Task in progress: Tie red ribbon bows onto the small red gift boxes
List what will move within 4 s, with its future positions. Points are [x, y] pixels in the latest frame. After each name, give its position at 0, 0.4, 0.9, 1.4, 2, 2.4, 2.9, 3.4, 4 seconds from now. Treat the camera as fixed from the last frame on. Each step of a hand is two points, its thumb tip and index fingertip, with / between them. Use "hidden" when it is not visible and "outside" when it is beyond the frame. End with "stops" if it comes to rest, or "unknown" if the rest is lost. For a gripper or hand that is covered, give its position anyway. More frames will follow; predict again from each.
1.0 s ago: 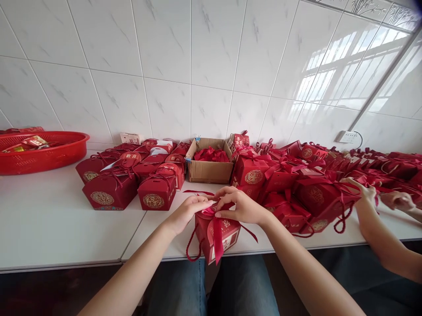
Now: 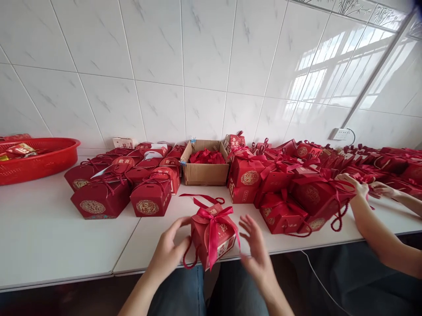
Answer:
red gift box with ribbon bow and cream label: [213, 233] [223, 237] [308, 198] [294, 191] [298, 194] stops
left hand: [193, 231]/[197, 216] [201, 240]/[204, 220] [202, 242]/[203, 228] [203, 242]/[204, 230] [193, 237]/[195, 225] [163, 206]/[139, 189] [163, 202]/[133, 185] [205, 227]/[205, 211] [206, 209]/[203, 209]
right hand: [238, 244]/[245, 214] [213, 266]/[250, 228] [285, 209]/[344, 199] [269, 204]/[314, 199] [247, 231]/[261, 211] [222, 234]/[219, 219] [242, 216]/[242, 207] [217, 221]/[208, 212] [201, 201]/[202, 205]

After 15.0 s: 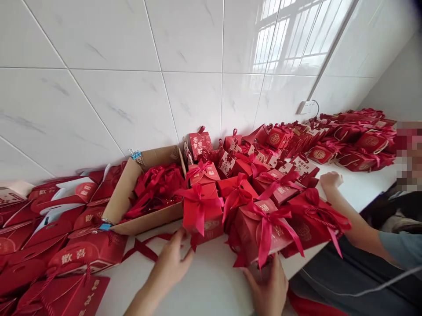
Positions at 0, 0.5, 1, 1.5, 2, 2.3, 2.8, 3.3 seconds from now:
red gift box with bow and gold emblem: [202, 212] [202, 212] [202, 212] [202, 212] [210, 218] [208, 218] [208, 215] [207, 214]
right hand: [253, 258]/[269, 247] [242, 262]/[266, 246] [242, 259]/[265, 244] [243, 256]/[264, 241] [246, 254]/[266, 240] [246, 253]/[267, 240] [249, 252]/[268, 238] [247, 249]/[266, 235]

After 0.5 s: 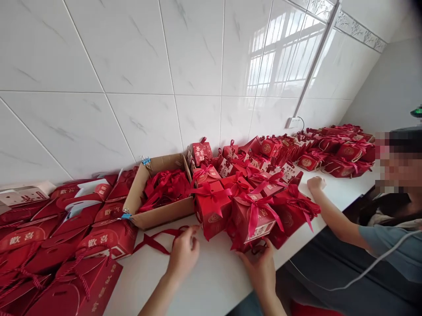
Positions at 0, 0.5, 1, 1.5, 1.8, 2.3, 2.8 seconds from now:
right hand: [240, 249]/[261, 237] [240, 248]/[260, 236] [241, 245]/[259, 233] [243, 243]/[261, 231] [244, 243]/[261, 232] [246, 241]/[262, 229] [244, 240]/[261, 227]

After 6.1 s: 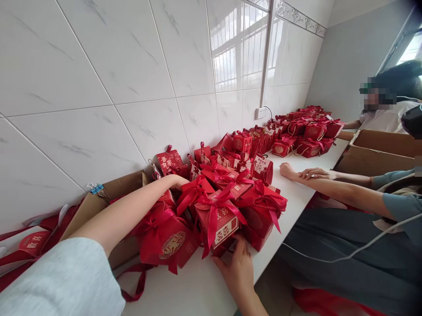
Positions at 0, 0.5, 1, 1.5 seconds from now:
red gift box with ribbon bow and cream label: [216, 219] [216, 219] [206, 213] [200, 212]
small red gift box with bow: [223, 247] [223, 247] [212, 238] [209, 237]
left hand: [200, 183]/[200, 183] [166, 159]/[173, 163] [149, 279]/[147, 259] [184, 260]/[182, 247]
right hand: [218, 255]/[232, 237] [214, 249]/[227, 233] [209, 245]/[220, 235] [204, 243]/[215, 233]

